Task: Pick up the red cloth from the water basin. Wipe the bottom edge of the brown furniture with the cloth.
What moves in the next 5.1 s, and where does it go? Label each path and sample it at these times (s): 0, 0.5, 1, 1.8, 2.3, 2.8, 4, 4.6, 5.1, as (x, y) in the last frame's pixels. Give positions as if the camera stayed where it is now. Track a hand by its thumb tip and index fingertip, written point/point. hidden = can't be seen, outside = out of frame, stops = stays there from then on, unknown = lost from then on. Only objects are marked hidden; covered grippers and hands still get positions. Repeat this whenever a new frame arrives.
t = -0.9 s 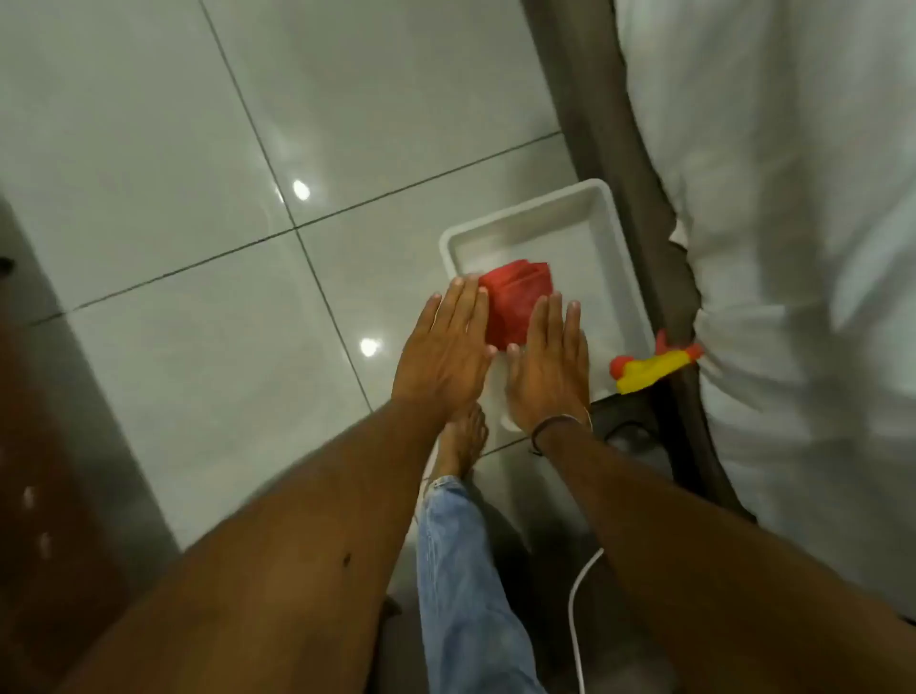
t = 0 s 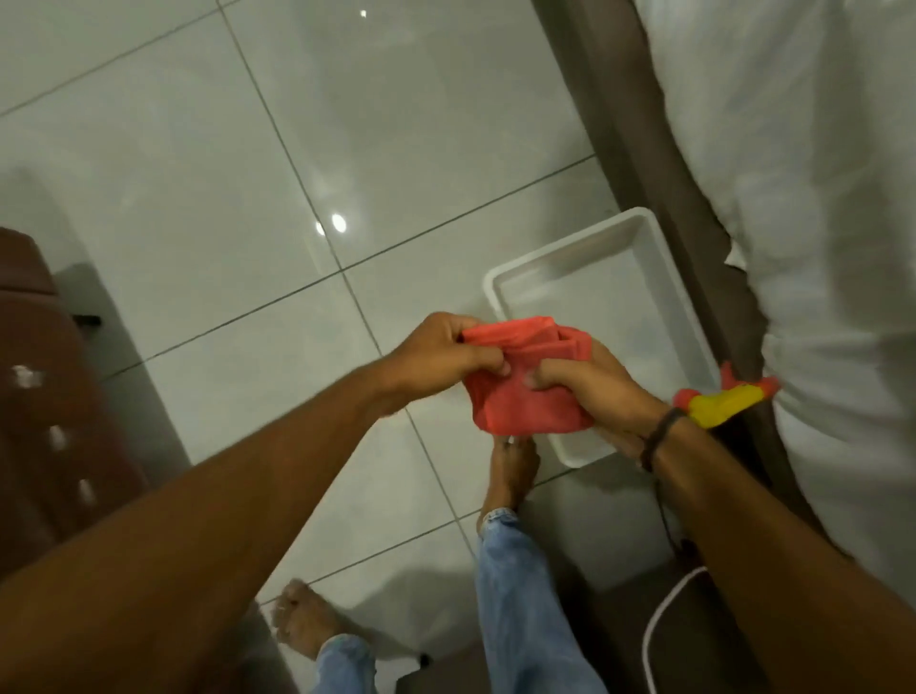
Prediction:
folded red cloth: (527, 375) (215, 620) (160, 586) (199, 558) (204, 535) (198, 500) (24, 436) (47, 405) (25, 343)
left hand: (504, 371)/(502, 365) (158, 611)/(154, 560) outside outside outside outside outside outside outside
right hand: (529, 380)/(512, 345) (220, 609)/(219, 564) (153, 582)/(163, 556) (342, 545)/(354, 531) (335, 546)/(347, 531) (287, 507)/(293, 509) (9, 433)/(36, 407) (31, 395)/(59, 381) (5, 334)/(34, 326)

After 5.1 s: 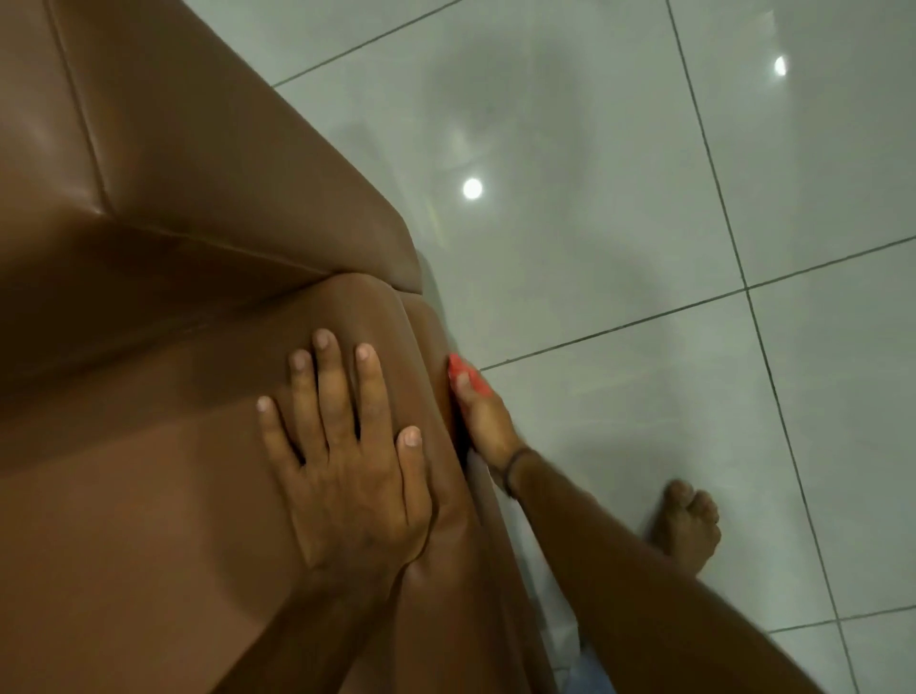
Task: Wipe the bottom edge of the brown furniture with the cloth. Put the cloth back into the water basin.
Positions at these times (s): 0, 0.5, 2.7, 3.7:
folded red cloth: (467, 376) (452, 330) (553, 661) outside
left hand: (402, 426)/(349, 348) (401, 424)/(350, 350) outside outside
right hand: (451, 364)/(449, 347) (437, 318)/(435, 306) (549, 664)/(543, 619) outside

